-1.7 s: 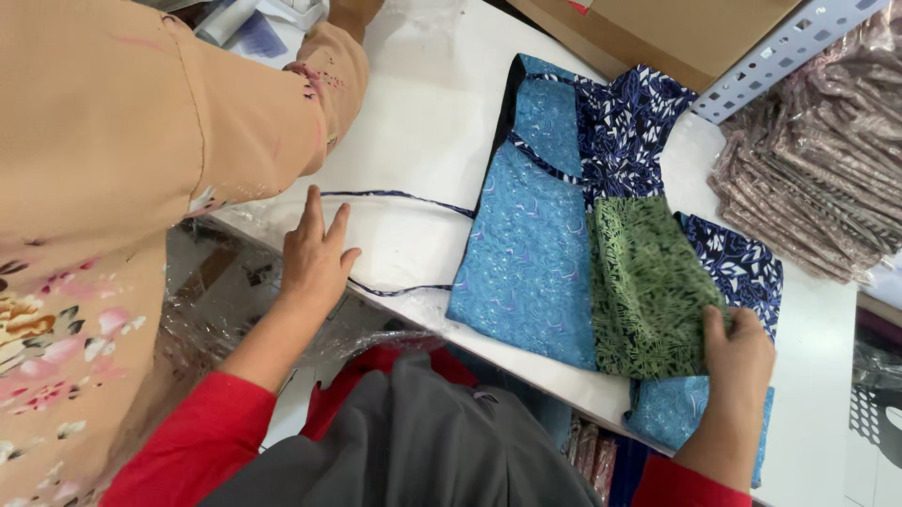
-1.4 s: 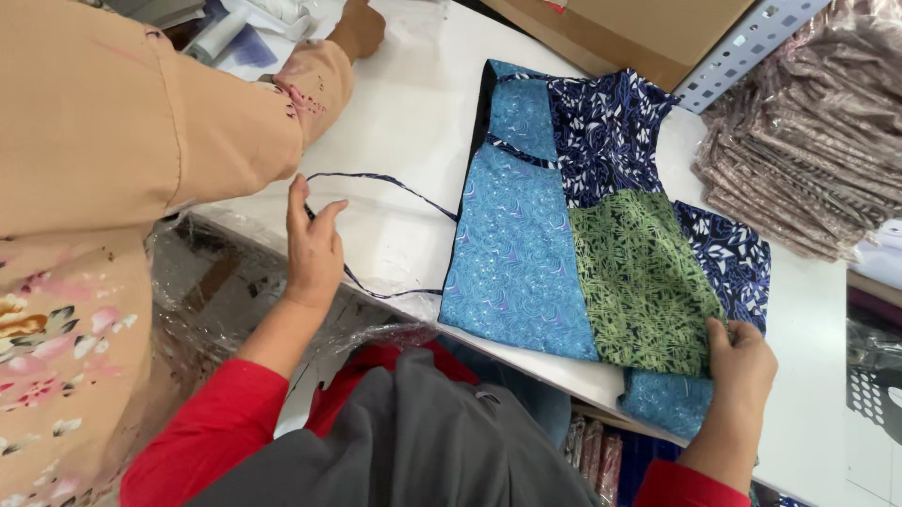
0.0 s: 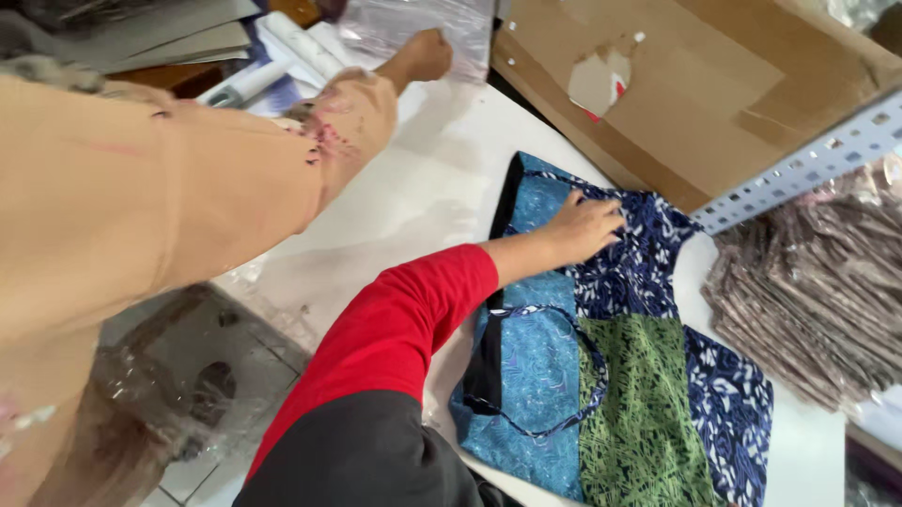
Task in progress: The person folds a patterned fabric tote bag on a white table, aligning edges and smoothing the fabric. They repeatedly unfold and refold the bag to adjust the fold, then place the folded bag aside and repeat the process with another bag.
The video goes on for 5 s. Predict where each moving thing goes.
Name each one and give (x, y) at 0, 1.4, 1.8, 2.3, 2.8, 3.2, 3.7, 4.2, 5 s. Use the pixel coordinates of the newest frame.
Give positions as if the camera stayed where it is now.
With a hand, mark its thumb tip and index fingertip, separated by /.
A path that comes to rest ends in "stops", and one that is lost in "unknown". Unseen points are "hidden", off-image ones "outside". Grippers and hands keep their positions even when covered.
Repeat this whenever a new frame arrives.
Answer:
blue, navy and green patchwork tote bag: (592, 331) (618, 353) (542, 317) (522, 302) (509, 300) (530, 300) (540, 314) (534, 311) (480, 299)
left hand: (615, 239)/(623, 224) (681, 212)/(688, 208) (550, 191)/(543, 176) (524, 169)/(517, 139) (484, 183)/(490, 161) (552, 403)/(589, 392) (528, 328)/(542, 320) (468, 185)/(466, 178) (343, 214)/(358, 200)
right hand: (695, 483)/(724, 481) outside (516, 462)/(515, 448) (504, 472)/(502, 457) (556, 465)/(555, 455) (593, 461)/(613, 469) (582, 454)/(621, 455) (628, 472)/(632, 452) (407, 262)/(408, 248)

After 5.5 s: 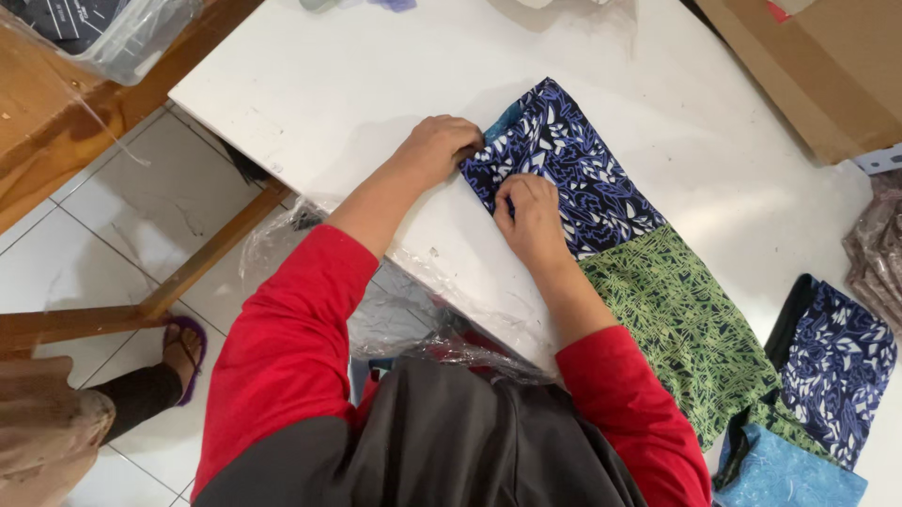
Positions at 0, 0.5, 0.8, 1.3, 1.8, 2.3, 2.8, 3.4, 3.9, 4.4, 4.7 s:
blue, navy and green patchwork tote bag: (617, 261) (589, 224) (582, 221) (574, 211) (559, 202) (551, 196) (566, 181) (560, 184) (553, 187) (551, 199) (558, 184)
left hand: (471, 146)/(478, 139) (509, 142)/(520, 114) (569, 322)/(605, 317) (547, 407)/(573, 407) (571, 321)/(589, 313) (541, 239)/(536, 206) (537, 227)/(546, 199) (535, 239)/(533, 195) (521, 247)/(528, 209) (517, 307)/(538, 294) (549, 194)/(558, 180)
right hand: (506, 201)/(508, 197) (622, 326)/(627, 285) (603, 357)/(613, 319) (595, 348)/(592, 316) (669, 266)/(616, 287) (622, 255)/(618, 263) (570, 274)/(585, 233) (554, 265)/(566, 220) (530, 273)/(537, 233) (562, 266)/(545, 249) (683, 202)/(611, 202)

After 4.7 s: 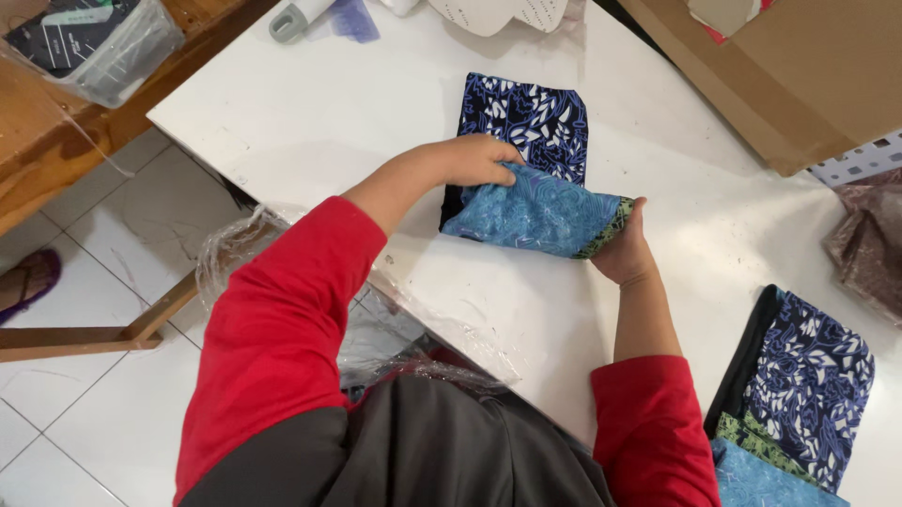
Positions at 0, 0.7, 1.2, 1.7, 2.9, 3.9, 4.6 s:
blue, navy and green patchwork tote bag: (524, 176) (515, 225) (517, 243) (514, 242) (537, 222) (546, 267) (558, 271)
left hand: (513, 183)/(523, 171) (515, 114)/(527, 88) (504, 205)/(513, 195) (453, 331)/(493, 311) (508, 158)/(503, 148) (523, 251)/(490, 199) (543, 318)/(573, 295)
right hand: (643, 192)/(578, 195) (502, 263)/(505, 218) (556, 206)/(573, 173) (528, 262)/(525, 228) (597, 222)/(605, 240) (600, 285)/(598, 301) (646, 286)/(643, 266)

